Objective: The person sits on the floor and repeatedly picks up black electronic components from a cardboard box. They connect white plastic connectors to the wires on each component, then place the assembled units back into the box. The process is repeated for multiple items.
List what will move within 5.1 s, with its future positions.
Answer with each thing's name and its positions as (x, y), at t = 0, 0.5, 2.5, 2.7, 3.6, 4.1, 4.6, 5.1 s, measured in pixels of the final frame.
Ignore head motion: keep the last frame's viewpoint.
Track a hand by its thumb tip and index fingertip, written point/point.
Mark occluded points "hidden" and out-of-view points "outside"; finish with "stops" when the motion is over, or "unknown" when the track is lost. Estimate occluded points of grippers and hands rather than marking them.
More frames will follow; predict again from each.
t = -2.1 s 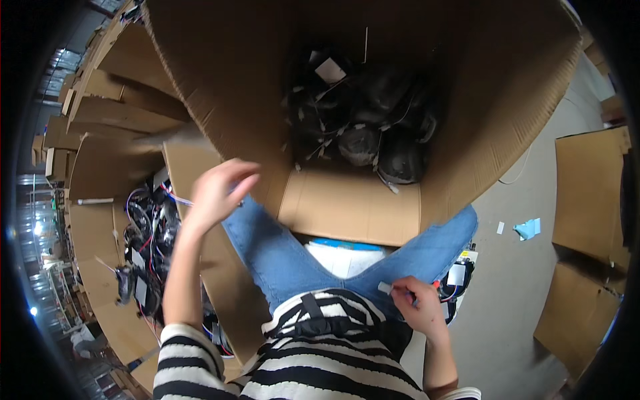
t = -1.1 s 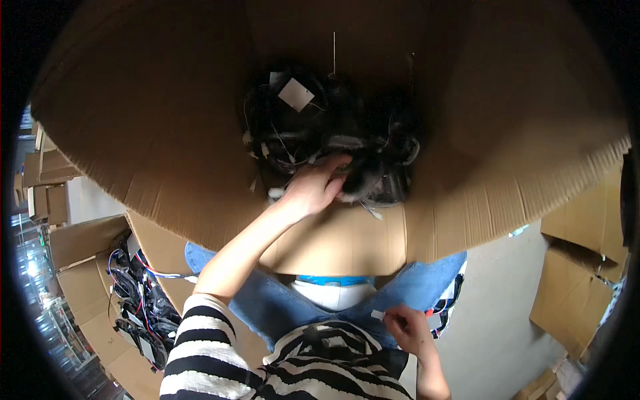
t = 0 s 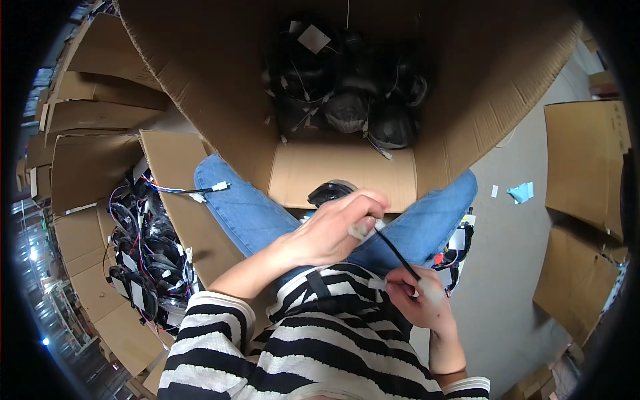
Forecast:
white test connector with cable: (377, 284) (411, 276) (396, 287) (393, 287) (390, 271) (402, 255) (403, 239) (392, 258)
black lamp unit with wires: (332, 195) (350, 228) (344, 222) (348, 222) (107, 302) hidden hidden hidden
black lamp unit with wires: (310, 46) (310, 46) (310, 46) (310, 46) (310, 46) (310, 46) (307, 46) (328, 147)
left hand: (364, 223)/(381, 214) (367, 287)/(378, 274) (333, 271)/(343, 268) (336, 278)/(345, 276) (97, 353)/(92, 341) (316, 68)/(321, 54) (322, 63)/(325, 58) (319, 111)/(329, 111)
right hand: (390, 290)/(390, 283) (415, 281)/(415, 273) (409, 284)/(410, 281) (407, 286)/(409, 283) (403, 271)/(404, 268) (414, 259)/(413, 256) (413, 242)/(411, 241) (403, 262)/(404, 258)

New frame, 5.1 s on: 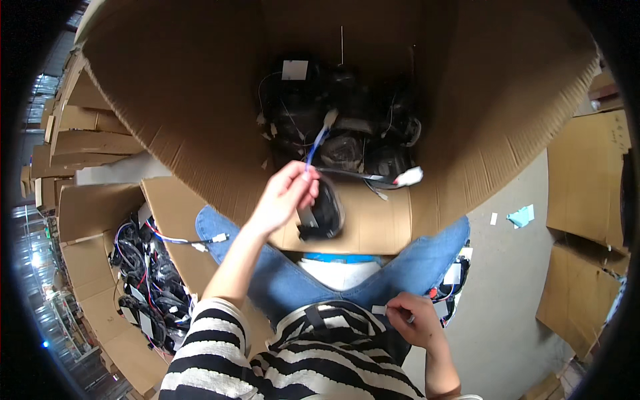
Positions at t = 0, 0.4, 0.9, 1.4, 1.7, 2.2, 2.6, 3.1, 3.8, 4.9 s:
white test connector with cable: (379, 310) (380, 329) (377, 338) (376, 322) (373, 318) (381, 326) (388, 338) (398, 319) (392, 315) (405, 286)
black lamp unit with wires: (320, 210) (333, 259) (328, 266) (334, 262) (334, 262) (332, 270) (328, 265) (321, 273) (117, 339) hidden
left hand: (311, 175)/(322, 172) (342, 283)/(357, 273) (342, 309)/(360, 295) (340, 300)/(357, 285) (342, 297)/(357, 283) (335, 296)/(345, 286) (328, 300)/(337, 293) (328, 318)/(339, 312) (115, 359)/(111, 351) (391, 129)/(384, 126)
right hand: (389, 314)/(390, 311) (390, 331)/(391, 330) (386, 339)/(388, 336) (382, 329)/(386, 328) (380, 325)/(383, 323) (390, 329)/(392, 330) (396, 339)/(398, 339) (405, 323)/(406, 323) (405, 316)/(405, 315) (415, 291)/(414, 289)

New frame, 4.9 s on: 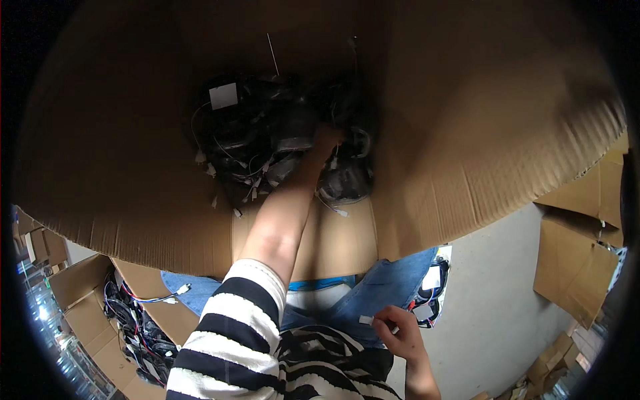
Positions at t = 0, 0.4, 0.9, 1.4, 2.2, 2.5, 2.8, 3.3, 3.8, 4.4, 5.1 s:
white test connector with cable: (366, 320) (361, 323) (354, 359) (338, 384) (345, 368) (335, 381) (327, 374) (324, 373) (350, 367) (347, 384) (346, 377)
black lamp unit with wires: (352, 136) (315, 185) (284, 366) (277, 366) (271, 363) (277, 361) (284, 364) (280, 361) (283, 355) (290, 357) (287, 361)
left hand: (345, 136)/(337, 134) (329, 152)/(343, 143) (298, 331)/(315, 327) (303, 361)/(319, 351) (297, 369)/(302, 362) (298, 374)/(302, 368) (296, 375)/(299, 375) (299, 374)/(297, 377) (304, 357)/(317, 348) (298, 366)/(307, 361) (294, 363)/(301, 357)
right hand: (376, 324)/(375, 323) (372, 327)/(372, 325) (363, 360)/(364, 360) (348, 382)/(347, 382) (353, 371)/(354, 370) (339, 380)/(339, 378) (340, 377)/(343, 378) (338, 375)/(339, 376) (362, 369)/(361, 368) (359, 383)/(359, 384) (359, 380)/(362, 382)

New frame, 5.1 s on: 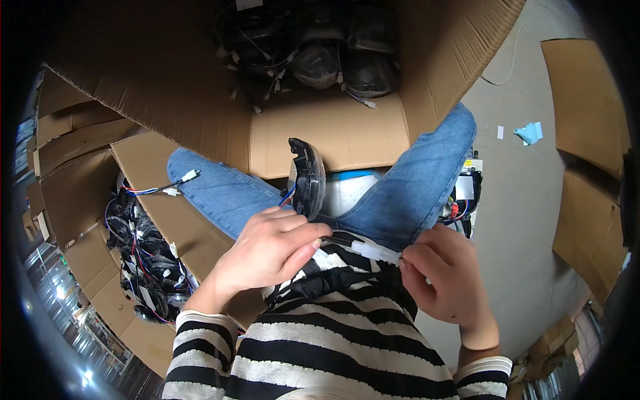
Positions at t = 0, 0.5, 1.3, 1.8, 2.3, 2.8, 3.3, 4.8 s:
white test connector with cable: (389, 257) (391, 260) hidden hidden hidden hidden (391, 196) (335, 262)
black lamp unit with wires: (307, 179) (309, 180) (106, 293) hidden hidden hidden hidden hidden
black lamp unit with wires: (250, 11) (250, 11) (250, 11) (250, 11) (250, 11) (248, 11) (277, 48) (291, 199)
left hand: (314, 244)/(325, 234) (316, 252)/(330, 245) (97, 333)/(100, 330) (173, 201)/(171, 200) (236, 11)/(239, 11) (223, 5)/(229, 1) outside (309, 292)/(312, 289)
right hand: (408, 264)/(413, 263) (406, 263)/(411, 262) outside unknown

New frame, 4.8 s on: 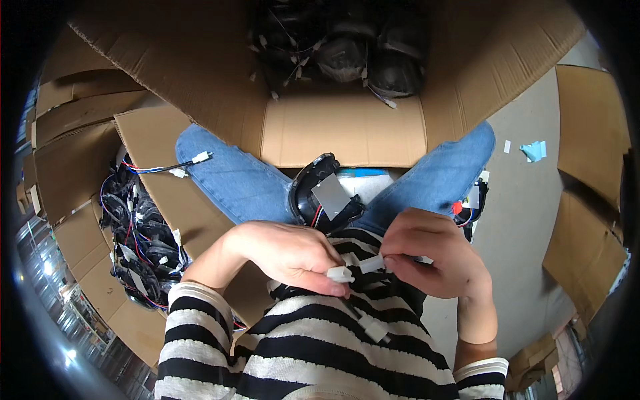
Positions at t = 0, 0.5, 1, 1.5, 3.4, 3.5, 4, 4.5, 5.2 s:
white test connector with cable: (371, 264) (364, 256) (428, 255) (420, 255) (430, 228) (421, 227) (418, 233) (402, 228) (411, 212)
black lamp unit with wires: (322, 194) (332, 190) (328, 160) (340, 183) (125, 281) stops
left hand: (340, 293)/(337, 289) (352, 278)/(328, 282) (347, 229)/(363, 228) (337, 234)/(336, 250) (376, 390)/(434, 306) (382, 386)/(439, 300) (214, 63)/(194, 48) (196, 67)/(178, 60) (172, 182)/(326, 129)
right hand: (389, 259)/(391, 256) (388, 257)/(391, 255) (440, 256)/(445, 251) (433, 257)/(438, 250) (436, 232)/(436, 232) (435, 233)/(436, 233) (433, 238)/(435, 234) (419, 232)/(421, 230) (425, 220)/(426, 217)

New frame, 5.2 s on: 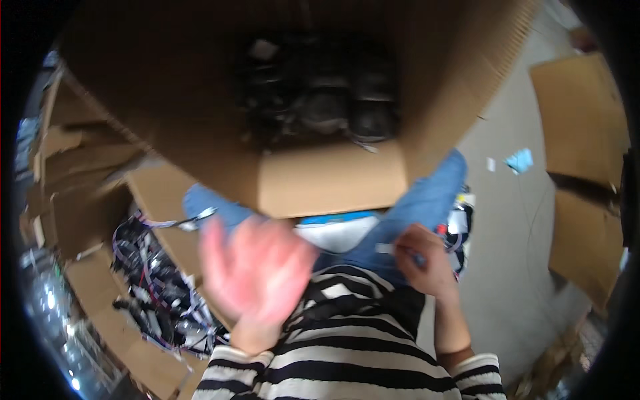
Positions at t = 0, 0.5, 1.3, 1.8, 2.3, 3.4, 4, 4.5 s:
white test connector with cable: (384, 248) (390, 246) (389, 237) (389, 237) (397, 222) (393, 226) (392, 247) (375, 260)
black lamp unit with wires: (264, 57) (264, 57) (264, 57) (264, 57) (264, 57) (257, 105) (320, 179) (298, 182)
left hand: (193, 243)/(291, 203) (198, 345)/outside outside unknown
right hand: (397, 252)/(398, 250) (404, 248)/(404, 248) (402, 239)/(401, 238) (403, 237)/(402, 237) (407, 226)/(408, 223) (405, 228)/(405, 226) (405, 251)/(405, 250) (389, 259)/(388, 258)

